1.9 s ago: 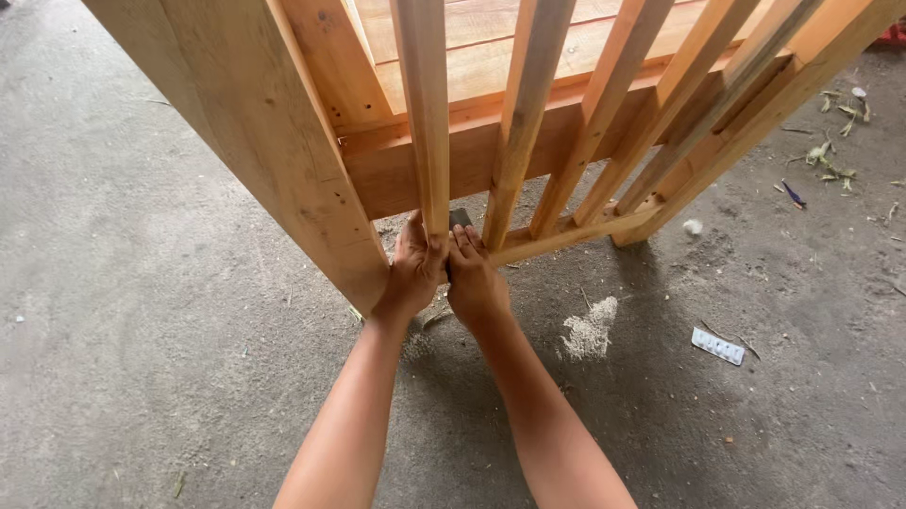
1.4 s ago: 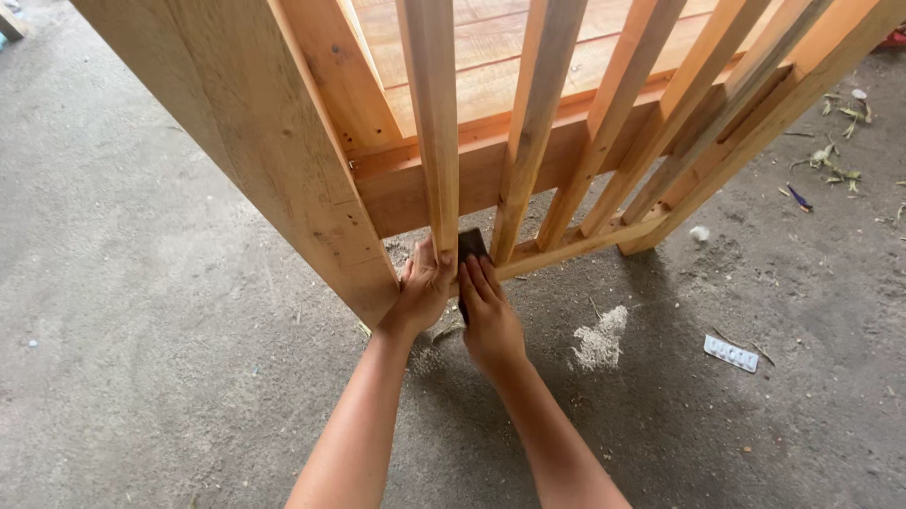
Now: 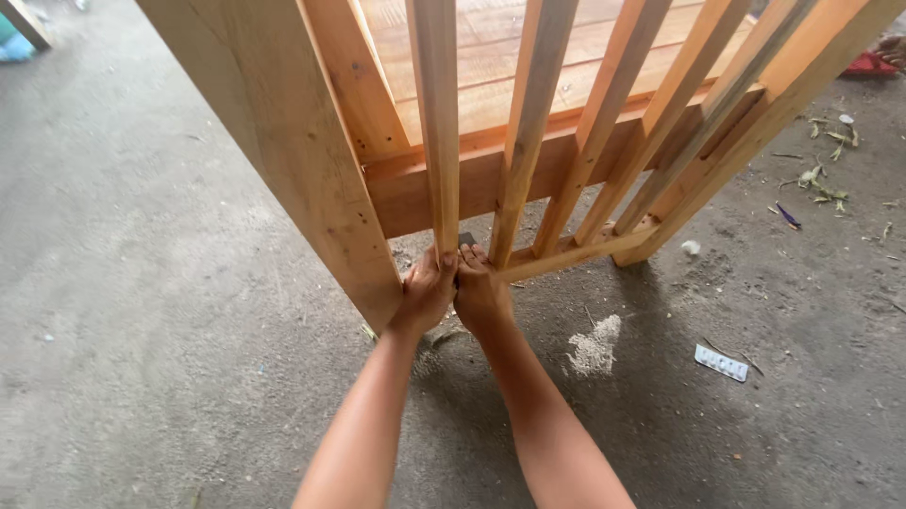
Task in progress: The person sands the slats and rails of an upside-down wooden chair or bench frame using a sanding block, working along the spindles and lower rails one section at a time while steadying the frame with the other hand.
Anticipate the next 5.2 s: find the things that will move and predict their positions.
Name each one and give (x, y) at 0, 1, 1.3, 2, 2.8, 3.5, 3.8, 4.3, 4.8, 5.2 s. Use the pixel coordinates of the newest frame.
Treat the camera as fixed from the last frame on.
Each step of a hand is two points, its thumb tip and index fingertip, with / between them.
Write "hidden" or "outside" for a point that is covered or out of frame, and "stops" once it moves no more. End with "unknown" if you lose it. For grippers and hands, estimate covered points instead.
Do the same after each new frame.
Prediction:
dark folded sandpaper block: (466, 243) (467, 257) (469, 255) (456, 245) (460, 259) (465, 250) (460, 246) (461, 261) (458, 246) (464, 262)
left hand: (451, 253)/(450, 237) (465, 251)/(426, 225) (462, 248)/(428, 223) (449, 257)/(420, 233) (453, 260)/(429, 232) (454, 261)/(427, 234) (456, 266)/(449, 239) (455, 264)/(438, 248) (461, 269)/(440, 251) (452, 265)/(435, 244)
right hand: (464, 279)/(456, 252) (477, 298)/(463, 262) (475, 294)/(463, 258) (456, 285)/(451, 254) (459, 305)/(458, 261) (463, 303)/(458, 262) stops

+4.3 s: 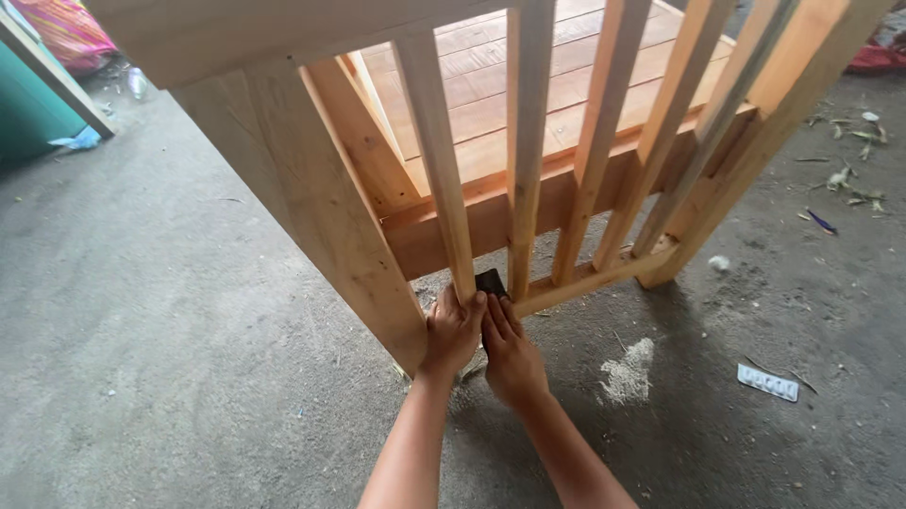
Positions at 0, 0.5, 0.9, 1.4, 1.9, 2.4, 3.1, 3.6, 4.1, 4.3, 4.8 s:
dark folded sandpaper block: (488, 291) (485, 277) (491, 292) (485, 276) (575, 349) (534, 271) (538, 289) (464, 277) (449, 279) (478, 280) (508, 269)
left hand: (483, 294)/(465, 280) (489, 299)/(467, 283) (480, 296)/(462, 276) (486, 296)/(455, 272) (486, 348)/(491, 315) (509, 299)/(498, 265) (520, 279)/(531, 253) (445, 280)/(451, 272) (440, 297)/(447, 272) (466, 281)/(466, 274) (482, 270)/(489, 257)
right hand: (495, 328)/(480, 290) (489, 328)/(486, 298) (495, 326)/(480, 288) (479, 316)/(475, 287) (591, 383)/(584, 358) (535, 276)/(529, 240) (544, 279)/(530, 264) (466, 287)/(451, 250) (446, 281)/(433, 262) (482, 273)/(479, 238) (503, 286)/(497, 242)

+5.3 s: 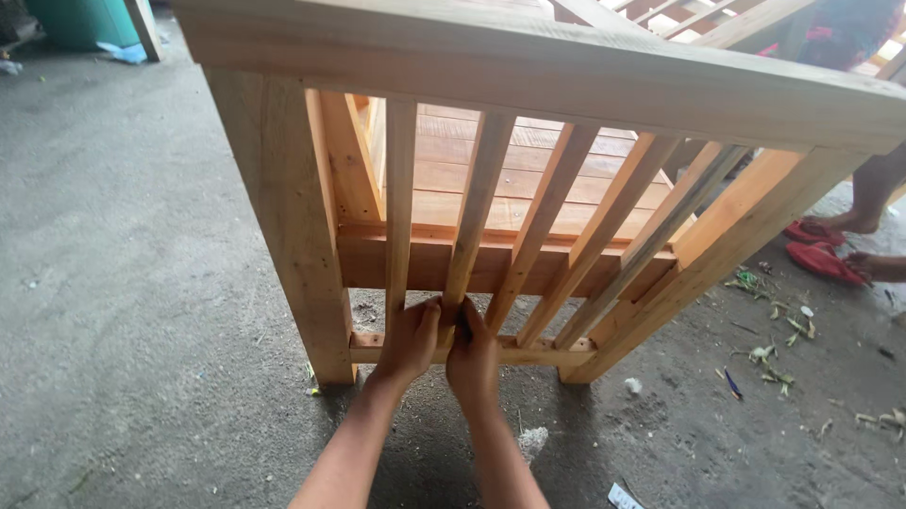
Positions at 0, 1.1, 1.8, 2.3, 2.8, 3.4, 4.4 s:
dark folded sandpaper block: (460, 324) (450, 327) (443, 334) (425, 388) (422, 323) (418, 308) (417, 314)
left hand: (434, 302)/(450, 315) (433, 323)/(437, 311) (424, 338)/(429, 304) (392, 389)/(401, 344) (446, 340)/(420, 319) (430, 324)/(414, 294) (425, 327)/(413, 283)
right hand: (459, 330)/(458, 306) (445, 328)/(446, 302) (443, 344)/(442, 309) (443, 420)/(432, 374) (467, 365)/(457, 331) (461, 296)/(458, 299) (458, 306)/(452, 308)

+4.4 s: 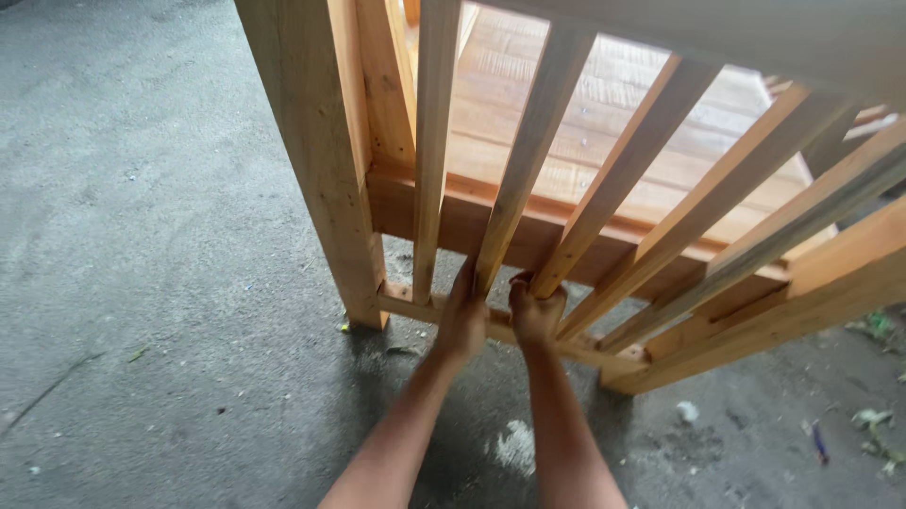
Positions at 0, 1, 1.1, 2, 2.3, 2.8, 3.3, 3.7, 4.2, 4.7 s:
dark folded sandpaper block: (474, 280) (470, 288) (468, 289) (476, 283) (476, 293) (470, 296) (467, 298) (467, 292) (471, 273) (477, 277)
left hand: (481, 296)/(477, 247) (478, 295)/(470, 260) (477, 299)/(471, 272) (481, 287)/(480, 253) (478, 304)/(476, 259) (476, 299)/(473, 267) (474, 310)/(470, 263) (472, 304)/(476, 265) (493, 304)/(456, 252) (494, 305)/(463, 258)

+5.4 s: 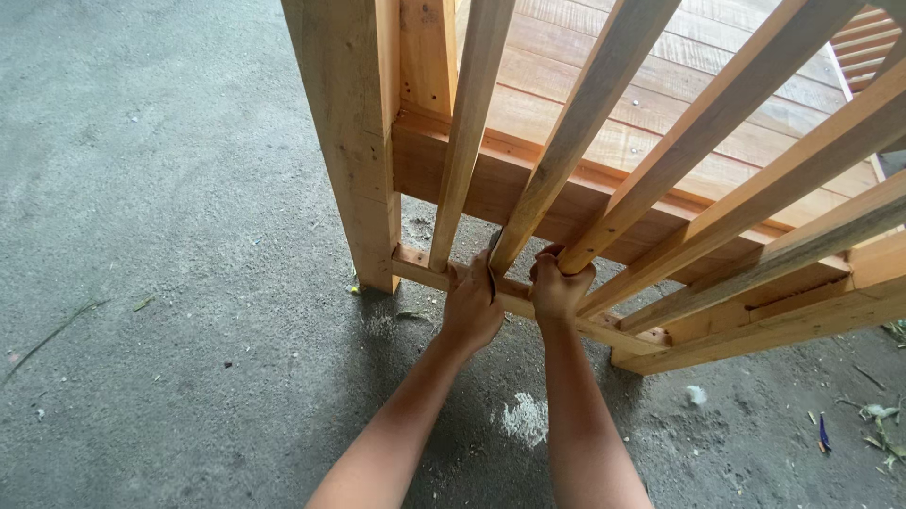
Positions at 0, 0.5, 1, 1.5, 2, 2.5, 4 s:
dark folded sandpaper block: (491, 264) (488, 267) (470, 262) (491, 259) (492, 256) (495, 252) (480, 259)
left hand: (484, 298)/(478, 255) (492, 288)/(489, 229) (468, 281)/(470, 269) (492, 271)/(498, 232) (492, 267)/(499, 228) (493, 261)/(503, 239) (482, 269)/(498, 238)

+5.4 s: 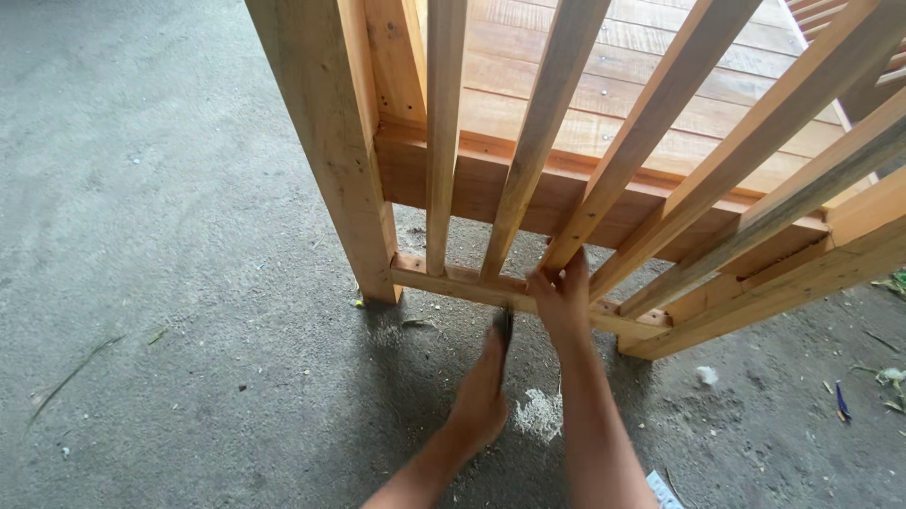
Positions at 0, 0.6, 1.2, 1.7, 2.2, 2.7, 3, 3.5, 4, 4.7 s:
dark folded sandpaper block: (503, 339) (578, 280) (548, 157) (537, 220) (547, 159) (531, 159) (554, 121) (544, 195) (592, 85) (548, 264)
left hand: (490, 382)/(487, 322) (526, 382)/(550, 318) (493, 93)/(467, 64) (481, 102)/(468, 80) (475, 96)/(461, 75) (477, 103)/(462, 85) (480, 111)/(466, 94) (486, 113)/(473, 101) (494, 115)/(482, 103) (468, 128)/(454, 105)
right hand: (533, 274)/(548, 245) (561, 300)/(596, 232) (535, 153)/(620, 131) (478, 225)/(595, 205) (529, 139)/(566, 166) (516, 158)/(539, 177) (535, 143)/(561, 192) (536, 161)/(560, 191) (555, 117)/(589, 177) (538, 257)/(563, 268)

